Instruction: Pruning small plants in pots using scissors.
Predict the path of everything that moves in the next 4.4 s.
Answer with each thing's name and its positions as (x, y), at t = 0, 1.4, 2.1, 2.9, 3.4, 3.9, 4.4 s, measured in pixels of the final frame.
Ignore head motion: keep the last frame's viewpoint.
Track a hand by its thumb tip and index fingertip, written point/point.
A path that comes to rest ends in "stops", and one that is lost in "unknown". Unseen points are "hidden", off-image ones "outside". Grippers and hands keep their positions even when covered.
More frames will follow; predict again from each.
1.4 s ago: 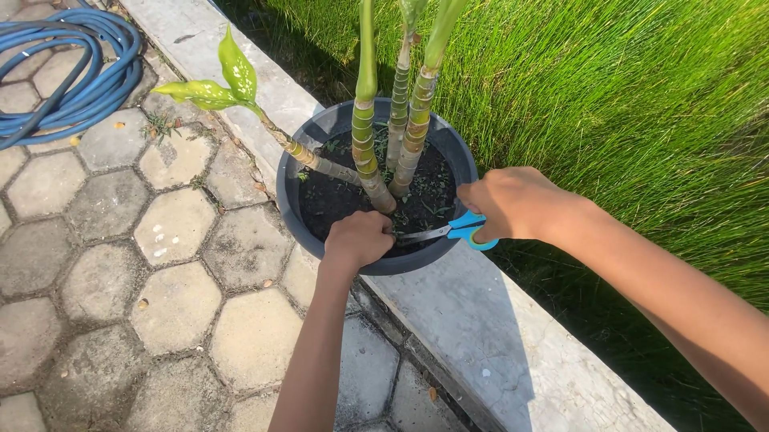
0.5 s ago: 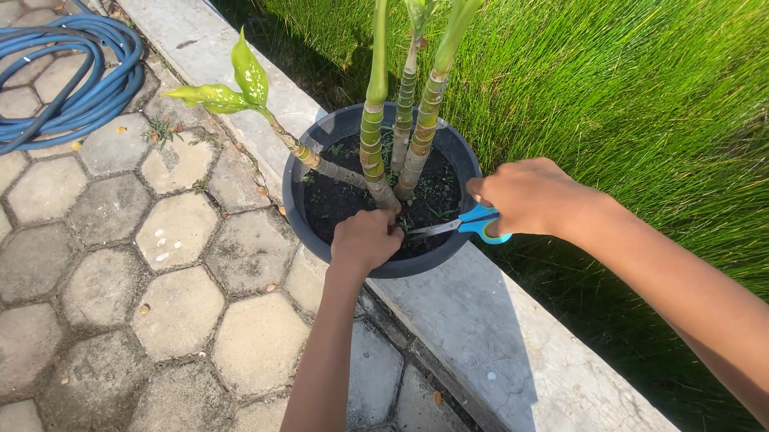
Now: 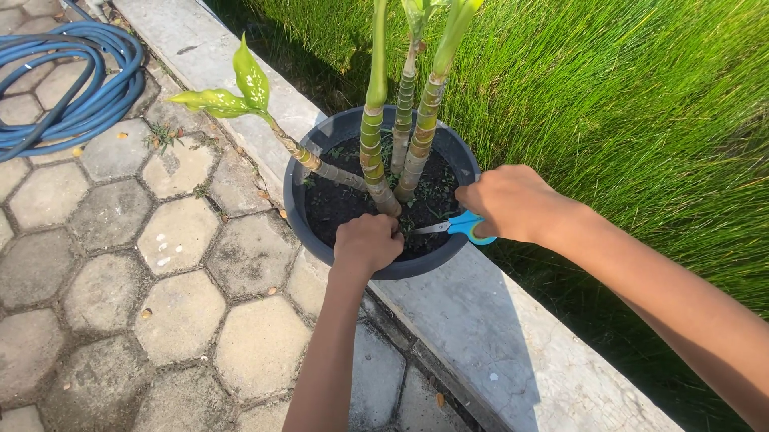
blue-handled scissors: (454, 226) outside (687, 190) (623, 218) (605, 253) (594, 258) (536, 214)
left hand: (396, 237)/(393, 238) (570, 110)/(573, 25) (632, 131)/(616, 159) (610, 156)/(561, 119) outside/(511, 12) (406, 73)/(406, 41) (268, 70)/(258, 106)
right hand: (480, 239)/(484, 212) outside (654, 257)/(753, 264) (594, 279)/(672, 287) (585, 309)/(652, 319) (583, 318)/(645, 316) (532, 267)/(576, 263)

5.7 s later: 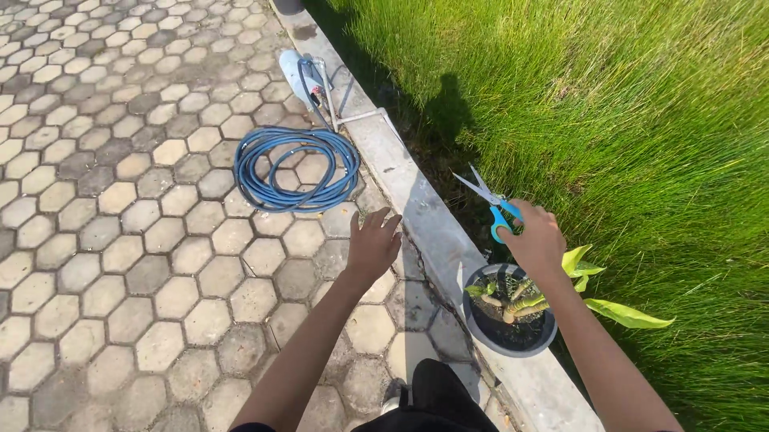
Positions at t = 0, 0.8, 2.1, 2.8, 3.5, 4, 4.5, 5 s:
blue-handled scissors: (496, 203) (504, 214) (456, 254) (455, 180) (362, 126) (321, 87) (314, 48) (317, 42)
left hand: (399, 239)/(400, 219) (384, 237)/(385, 212) (328, 256)/(322, 219) (335, 174)/(325, 137) (301, 128)/(290, 92) (229, 91)/(218, 59) (232, 48)/(224, 20) (247, 21)/(246, 3)
right hand: (501, 228)/(512, 200) (504, 242)/(520, 219) (452, 284)/(475, 255) (450, 209)/(470, 183) (355, 142)/(374, 123) (310, 102)/(332, 89) (304, 60)/(323, 54) (311, 46)/(323, 50)

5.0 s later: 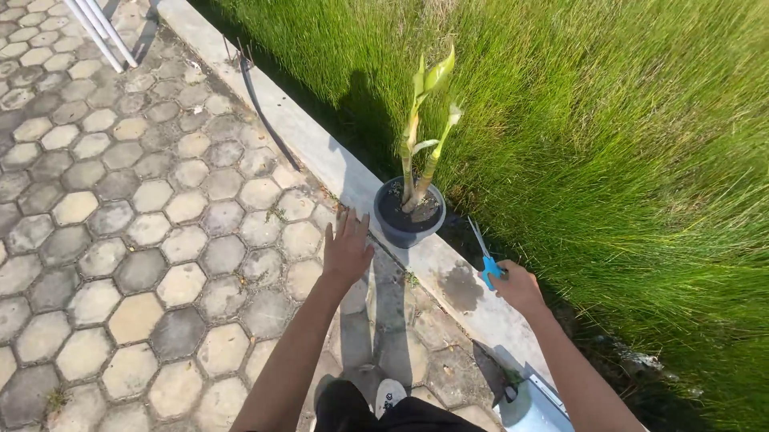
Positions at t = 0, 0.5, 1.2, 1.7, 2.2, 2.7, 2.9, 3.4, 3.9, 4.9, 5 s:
blue-handled scissors: (487, 258) (455, 209) (491, 204) (489, 178) (495, 163) (476, 156) (469, 153) (496, 117) (451, 106) (486, 101) (489, 99)
left hand: (373, 246)/(364, 214) (372, 184)/(364, 191) (392, 170)/(393, 173) (439, 149)/(432, 173) (445, 167)/(439, 159) (447, 149)/(446, 161) (453, 162)/(453, 162) (449, 148)/(445, 162) (416, 124)/(416, 112) (394, 122)/(395, 120) (406, 146)/(407, 141)
right hand: (488, 272)/(495, 267) (447, 224)/(462, 215) (470, 197)/(475, 210) (466, 170)/(471, 180) (470, 170)/(480, 168) (456, 167)/(469, 163) (456, 163)/(465, 157) (474, 127)/(482, 123) (426, 113)/(444, 119) (462, 113)/(480, 109) (464, 112)/(477, 108)

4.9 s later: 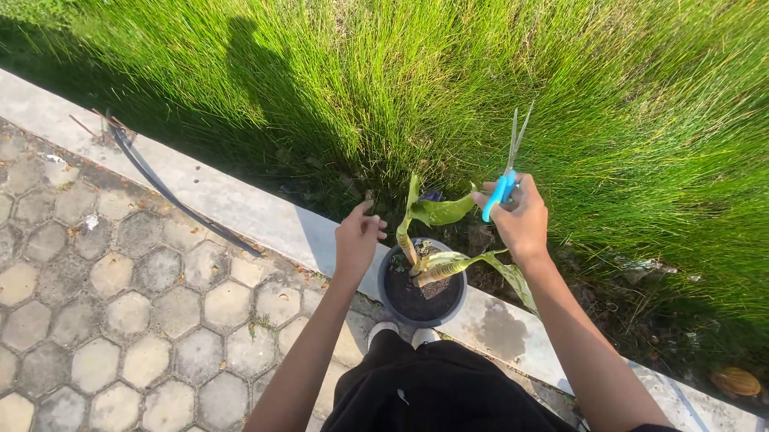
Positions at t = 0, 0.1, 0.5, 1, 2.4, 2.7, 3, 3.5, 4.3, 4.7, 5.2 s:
blue-handled scissors: (508, 172) (515, 172) (527, 206) (520, 225) (421, 251) (435, 293) (458, 339) (433, 305) (410, 255) stops
small leafy weed clump: hidden hidden hidden hidden hidden hidden hidden (399, 247) (391, 229) stops
left hand: (376, 216)/(372, 204) (398, 231)/(393, 217) (427, 244)/(427, 243) (404, 224)/(407, 233) (371, 239)/(420, 241) (326, 289)/(346, 294) (316, 336)/(331, 340) (385, 282)/(381, 270) (390, 227)/(391, 224) (389, 224)/(389, 222) (387, 220)/(387, 219)
right hand: (478, 196)/(502, 182) (483, 197)/(500, 185) (496, 218)/(502, 217) (487, 240)/(493, 235) (399, 278)/(412, 253) (432, 332)/(439, 308) (454, 368)/(458, 359) (437, 325)/(451, 314) (410, 273)/(424, 262) (409, 266)/(420, 256) (403, 272)/(421, 258)

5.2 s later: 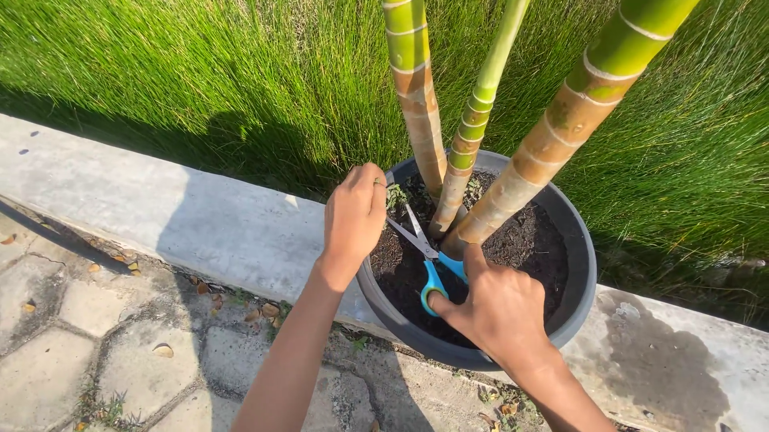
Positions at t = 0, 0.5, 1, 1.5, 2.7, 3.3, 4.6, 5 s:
blue-handled scissors: (431, 257) (436, 259) (431, 245) (433, 248) (448, 218) (437, 255) (462, 262) (459, 265)
left hand: (379, 183)/(378, 182) (380, 208)/(384, 205) (394, 200)/(392, 196) (386, 202)/(396, 194) (375, 187)/(374, 165) (374, 217)/(378, 210) (390, 213)/(387, 198) (388, 218)/(392, 216)
right hand: (434, 297)/(471, 258) (435, 298)/(471, 260) (435, 278)/(463, 254) (443, 278)/(464, 260) (467, 253)/(491, 230) (453, 294)/(476, 258) (474, 303)/(506, 274) (470, 302)/(500, 275)

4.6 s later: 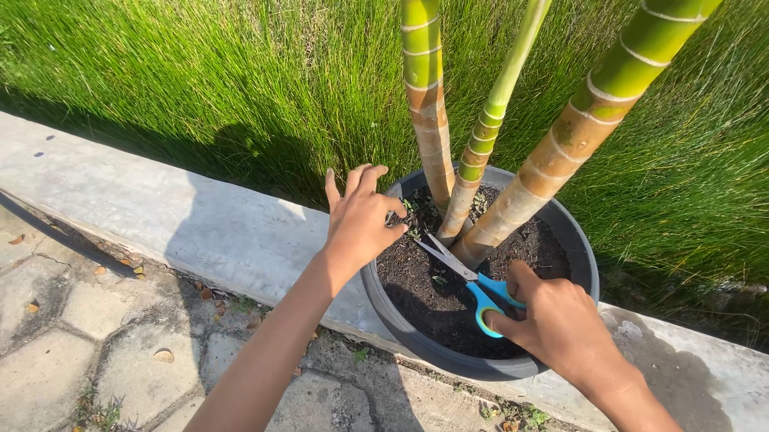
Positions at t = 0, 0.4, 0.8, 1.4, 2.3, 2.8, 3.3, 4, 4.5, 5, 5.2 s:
blue-handled scissors: (472, 278) (469, 281) (461, 278) (467, 260) (394, 206) (482, 244) (526, 290) (513, 277) (520, 277) (466, 241) (544, 263)
left hand: (403, 229)/(401, 215) (401, 235)/(405, 233) (407, 236)/(407, 236) (410, 219)/(409, 217) (359, 166)/(342, 178) (398, 203)/(386, 206) (446, 280)/(438, 257) (440, 254)/(434, 251) (430, 234)/(426, 232) (354, 149)/(345, 130) (377, 181)/(366, 184)
right hand: (484, 319)/(515, 292) (479, 318)/(509, 293) (474, 310)/(497, 289) (484, 296)/(505, 275) (409, 245)/(435, 200) (507, 283)/(526, 237) (560, 325)/(572, 291) (535, 307)/(558, 280) (550, 312)/(567, 277) (500, 282)/(517, 244) (585, 298)/(596, 264)

